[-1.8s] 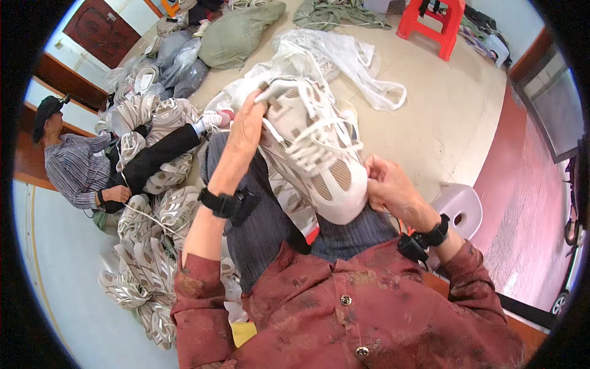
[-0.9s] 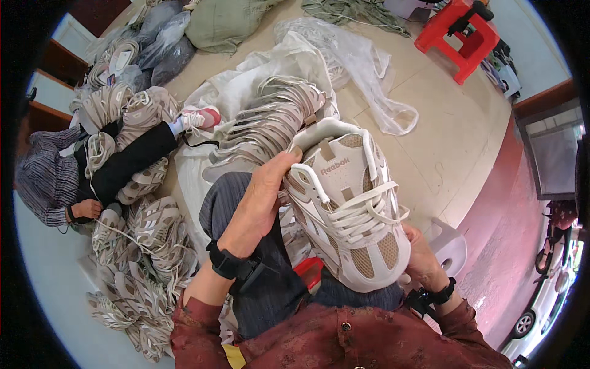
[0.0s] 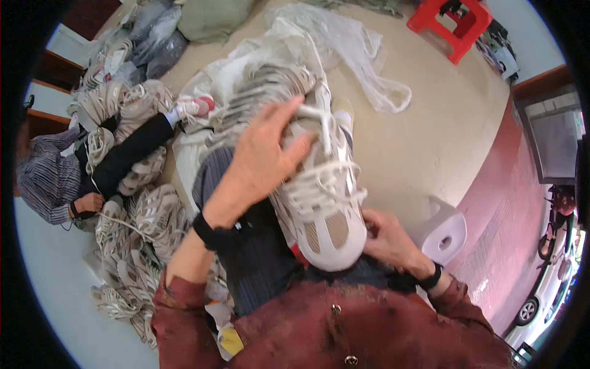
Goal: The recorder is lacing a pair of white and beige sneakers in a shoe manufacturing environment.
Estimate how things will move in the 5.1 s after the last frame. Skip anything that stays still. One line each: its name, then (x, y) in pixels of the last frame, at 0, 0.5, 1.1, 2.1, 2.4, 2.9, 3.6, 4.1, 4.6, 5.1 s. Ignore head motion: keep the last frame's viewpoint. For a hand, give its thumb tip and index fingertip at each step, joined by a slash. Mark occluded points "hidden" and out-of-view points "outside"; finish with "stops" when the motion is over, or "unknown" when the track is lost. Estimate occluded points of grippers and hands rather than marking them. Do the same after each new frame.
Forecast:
white and beige sneaker upper: (320, 189) (318, 191) (310, 187) (297, 187) stops
white flat shoelace: (318, 189) (309, 181) (306, 181) (295, 185) (292, 186) (290, 186) (271, 171) (209, 223) (221, 182) (236, 186)
left hand: (303, 139)/(298, 101) (285, 137)/(283, 104) (283, 134)/(274, 105) (247, 173)/(254, 157) (265, 185)/(270, 167) (289, 188)/(291, 172) (258, 195)/(264, 197) (100, 234)/(120, 253) (134, 219)/(138, 204) (205, 218)/(201, 202)
right hand: (350, 237)/(350, 226) (352, 230)/(364, 226) (351, 233)/(338, 217) (347, 202)/(335, 189) (314, 170)/(309, 162) (295, 176)/(292, 174) unknown

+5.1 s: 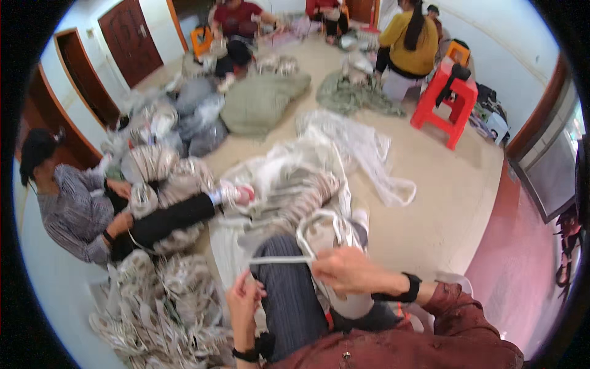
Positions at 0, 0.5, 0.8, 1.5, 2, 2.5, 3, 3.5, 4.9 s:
white flat shoelace: (286, 260) (297, 262) (336, 269) (313, 281) (324, 265) (321, 259) (325, 258) (329, 254) (323, 258)
left hand: (253, 282)/(248, 271) (289, 277)/(300, 278) (314, 271)/(327, 282) (226, 363)/(262, 348) (146, 343)/(152, 326) (236, 308)/(238, 310) (287, 283)/(296, 281) (289, 278)/(297, 277) unknown
right hand: (322, 274)/(323, 271) (319, 305)/(321, 298) outside (340, 292)/(335, 291) (355, 267)/(351, 267) (355, 265)/(357, 261) (360, 251)/(361, 250) (370, 220)/(367, 218) (344, 252)/(338, 249)

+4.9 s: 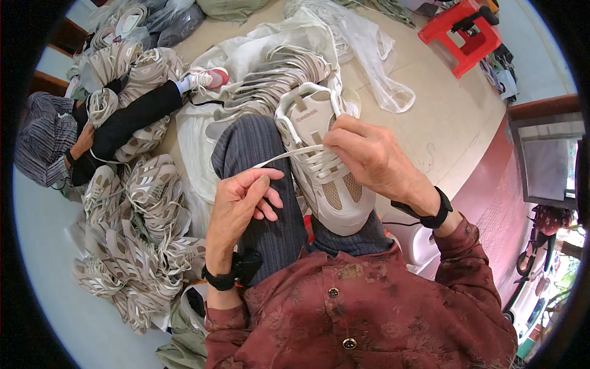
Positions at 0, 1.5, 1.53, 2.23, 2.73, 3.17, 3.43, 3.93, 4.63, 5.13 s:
white flat shoelace: (312, 153) (320, 155) (321, 155) (321, 156) (324, 155) (321, 151) stops
right hand: (341, 149)/(334, 143) (389, 150)/(387, 140) (384, 146)/(382, 134) (391, 159)/(390, 162) (375, 170)/(371, 161) (341, 107)/(338, 98) (352, 145)/(347, 129) (347, 156)/(341, 149) (347, 155)/(342, 152) (353, 156)/(343, 152)

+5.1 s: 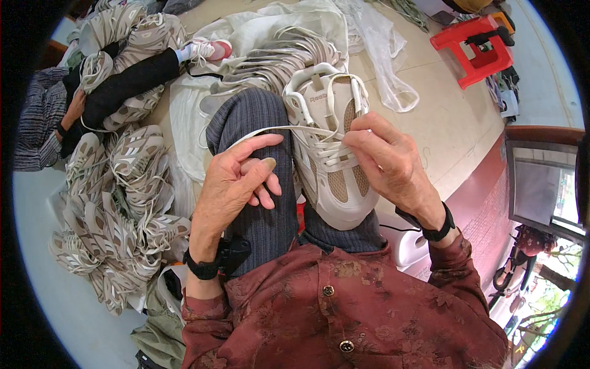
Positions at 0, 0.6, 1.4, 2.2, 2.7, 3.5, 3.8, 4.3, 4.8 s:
left hand: (271, 159)/(278, 142) (302, 188)/(298, 190) (307, 192)/(304, 191) (300, 188)/(297, 187) (294, 183)/(284, 174) (286, 180)/(283, 173) (287, 175)/(280, 170) (278, 171)/(280, 173) (272, 161)/(275, 162)
right hand: (363, 148)/(355, 142) (323, 189)/(319, 190) (326, 186)/(329, 202) (315, 190)/(315, 204) (312, 189)/(308, 198) (372, 145)/(367, 137) (372, 145)/(364, 131) (348, 164)/(347, 150) (340, 149)/(344, 131)

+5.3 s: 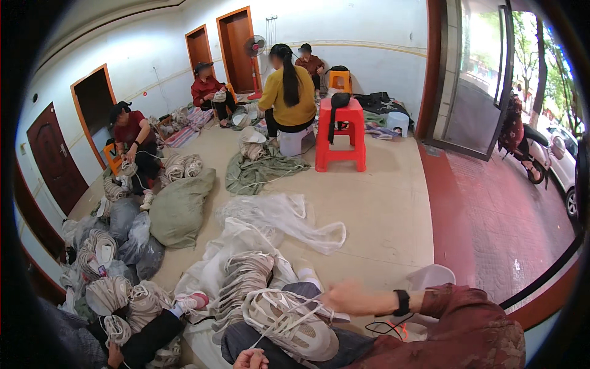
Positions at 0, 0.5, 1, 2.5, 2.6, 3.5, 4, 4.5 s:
white flat shoelace: (289, 321) (299, 317) (290, 320) (287, 325) (283, 325) (274, 330) (282, 330) (285, 346)
left hand: (259, 353)/(263, 351) (260, 354)/(262, 350) (259, 353)/(265, 351) (258, 348)/(264, 347) (258, 348)/(264, 348) (270, 342)/(278, 341) (269, 344)/(277, 342) (277, 338)/(293, 344)
right hand: (328, 304)/(334, 301) (370, 284)/(376, 284) (305, 315)/(300, 309) (308, 306)/(299, 303) (303, 315)/(293, 311) (285, 331)/(281, 331) (299, 342)/(297, 341) outside

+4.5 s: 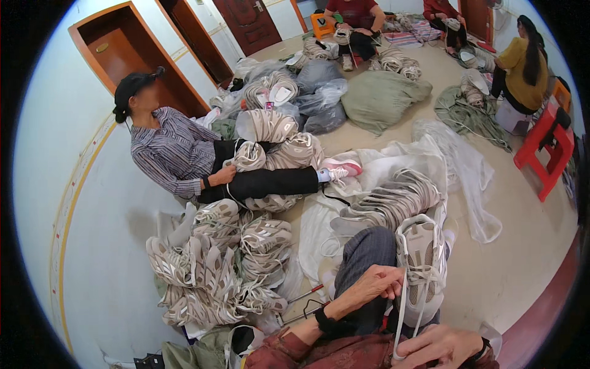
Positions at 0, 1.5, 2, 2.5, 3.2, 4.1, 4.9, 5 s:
white flat shoelace: (412, 286) (370, 272) (368, 266) (373, 273) (395, 274) (395, 280) (386, 280) (385, 279)
left hand: (402, 270)/(403, 285) (258, 296)/(269, 323) (269, 251)/(277, 247) (301, 258)/(307, 256) (374, 272)/(380, 261) (376, 277)/(376, 279) (346, 264)/(349, 271) (346, 259)/(349, 265)
right hand: outside (413, 306)/(408, 304) (410, 298)/(405, 296) (413, 295)/(408, 293) (417, 294)/(411, 293) stops

